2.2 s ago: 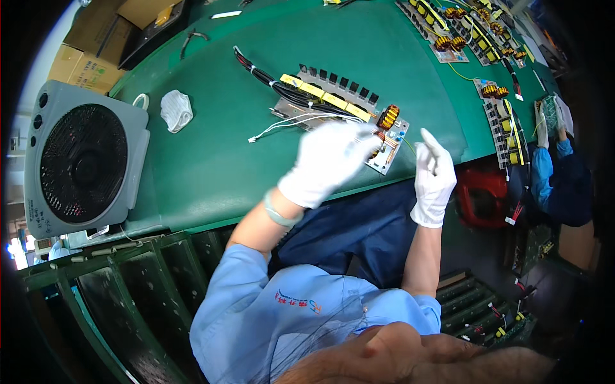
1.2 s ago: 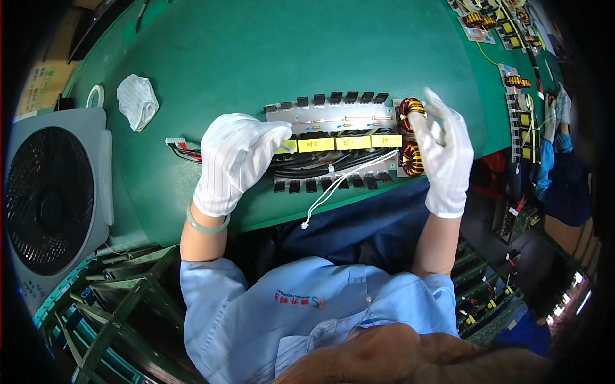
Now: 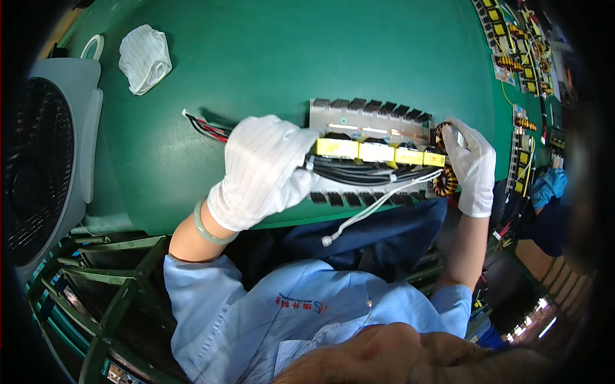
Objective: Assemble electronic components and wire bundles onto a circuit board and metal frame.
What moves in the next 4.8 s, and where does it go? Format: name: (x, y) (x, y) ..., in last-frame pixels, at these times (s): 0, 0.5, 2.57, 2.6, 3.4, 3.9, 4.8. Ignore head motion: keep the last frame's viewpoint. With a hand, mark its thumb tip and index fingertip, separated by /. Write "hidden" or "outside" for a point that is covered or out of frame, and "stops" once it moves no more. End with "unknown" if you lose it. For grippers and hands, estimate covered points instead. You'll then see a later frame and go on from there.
circuit board with yellow transformers, coils and wires: (382, 154) (388, 161) (398, 155) (399, 154) (388, 158) (382, 154) (399, 161)
small metal blade: hidden (335, 93) (405, 74) (411, 74) hidden hidden hidden
left hand: (301, 168)/(311, 133) (325, 172)/(309, 163) (316, 171)/(299, 149) (317, 170)/(299, 149) (303, 178)/(320, 143) (402, 93)/(404, 71) (414, 160)/(419, 127)
right hand: (447, 130)/(453, 120) (344, 112)/(368, 107) (396, 96)/(422, 95) (403, 99)/(431, 97) (441, 139)/(455, 130) (436, 142)/(455, 132) (434, 143)/(445, 134)

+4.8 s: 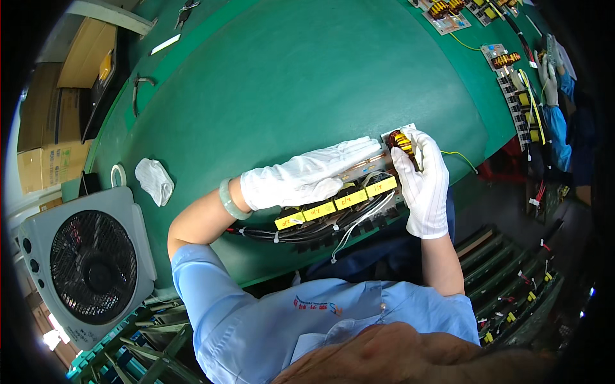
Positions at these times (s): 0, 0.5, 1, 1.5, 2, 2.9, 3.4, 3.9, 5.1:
circuit board with yellow transformers, coils and wires: (344, 195) (345, 191) (348, 156) (350, 168) (347, 162) (348, 166) (344, 166) (346, 169) (352, 157)
left hand: (343, 193)/(367, 146) (351, 178)/(362, 125) (299, 251)/(290, 233) (359, 269)/(341, 206) (401, 256)/(386, 195) (359, 253)/(338, 202) (412, 250)/(410, 191) (391, 275)/(397, 243) (394, 199)/(366, 128)
right hand: (396, 151)/(406, 134) (394, 134)/(396, 112) (415, 114)/(420, 94) (418, 120)/(427, 96) (415, 122)/(425, 98) (418, 126)/(430, 104) (414, 129)/(428, 106) (416, 130)/(431, 110) (394, 110)/(394, 100)

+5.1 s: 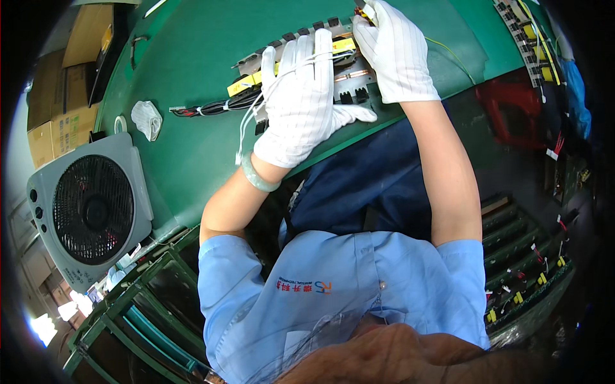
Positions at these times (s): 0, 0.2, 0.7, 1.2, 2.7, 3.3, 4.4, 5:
circuit board with yellow transformers, coils and wires: (317, 67) (314, 68) (308, 66) (314, 66) (324, 73) (333, 84) stops
small metal blade: (359, 4) (360, 3) (360, 1) outside hidden (300, 139) stops
left hand: (372, 116)/(323, 33) (368, 102)/(324, 33) (289, 121)/(231, 63) (326, 120)/(271, 58) (257, 117)/(247, 85) (260, 130)/(250, 102) stops
right hand: (361, 20)/(361, 12) (363, 18)/(363, 13) (359, 20)/(365, 8) (360, 20)/(366, 4) (382, 140)/(377, 106) (319, 154)/(313, 136) (318, 151)/(312, 136) (324, 153)/(315, 138)

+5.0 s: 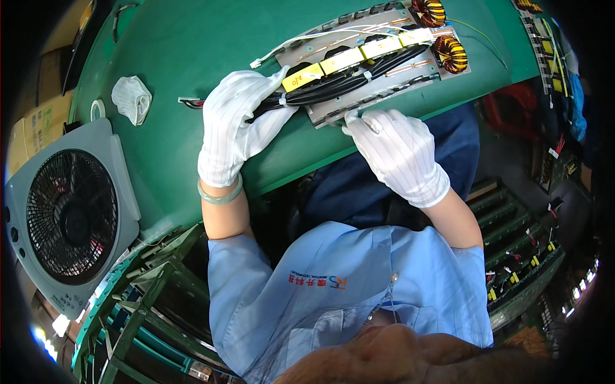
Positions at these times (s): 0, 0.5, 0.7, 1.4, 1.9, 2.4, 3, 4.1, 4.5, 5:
small metal blade: (337, 123) (339, 139) (331, 134) (334, 161) (335, 160) (347, 171) hidden (398, 158) (427, 158) (475, 107)
left hand: (293, 109)/(286, 72) (294, 110)/(287, 71) (295, 109)/(286, 72) (295, 108)/(284, 72) (240, 164)/(225, 136) (318, 225)/(320, 226) (356, 173)/(360, 174) (305, 149)/(287, 124) (332, 104)/(304, 49) (288, 102)/(299, 57)
right hand: (360, 138)/(354, 121) (361, 150)/(359, 131) (355, 143)/(350, 124) (357, 171)/(352, 156) (355, 171)/(355, 155) (365, 177)/(363, 162) (364, 182)/(363, 153) (405, 172)/(397, 155) (410, 164)/(409, 134) (453, 91)/(466, 75)

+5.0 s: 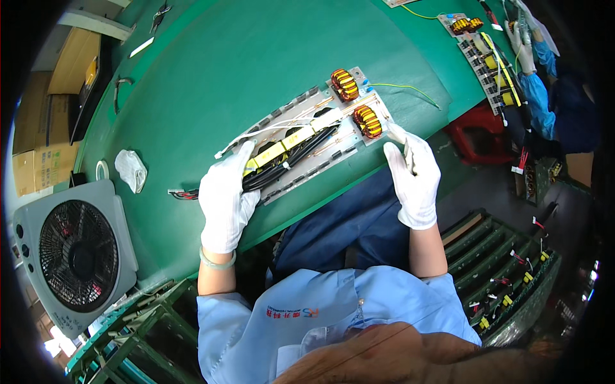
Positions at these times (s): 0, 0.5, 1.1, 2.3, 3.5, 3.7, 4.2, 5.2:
circuit board with yellow transformers, coils and wires: (309, 139) (277, 148) (269, 115) stops
small metal blade: (409, 158) (428, 146) (374, 71) (392, 71) (325, 103) (323, 105) (346, 80) (374, 72)
left hand: (247, 183)/(250, 147) (215, 172)/(213, 174) (205, 153)/(206, 154) (203, 155)/(204, 156) (204, 159)/(203, 150) (203, 159)/(201, 149) (204, 158)/(204, 155) (210, 155)/(208, 154)
right hand: (387, 149)/(396, 131) (402, 141)/(402, 122) (351, 103)/(343, 81) (363, 91)/(361, 69) (330, 120)/(342, 104) (329, 121)/(341, 105) (346, 97)/(357, 83) (367, 91)/(375, 75)

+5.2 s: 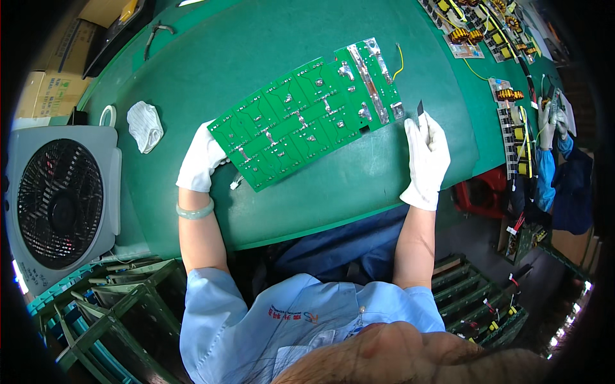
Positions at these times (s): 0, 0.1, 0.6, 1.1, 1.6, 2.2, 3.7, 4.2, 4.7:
left hand: (237, 138)/(235, 136) (238, 139)/(236, 136) (235, 137)/(231, 135) (236, 138)/(233, 138) (227, 138)/(224, 128) (233, 137)/(229, 139) (239, 131)/(237, 136) stops

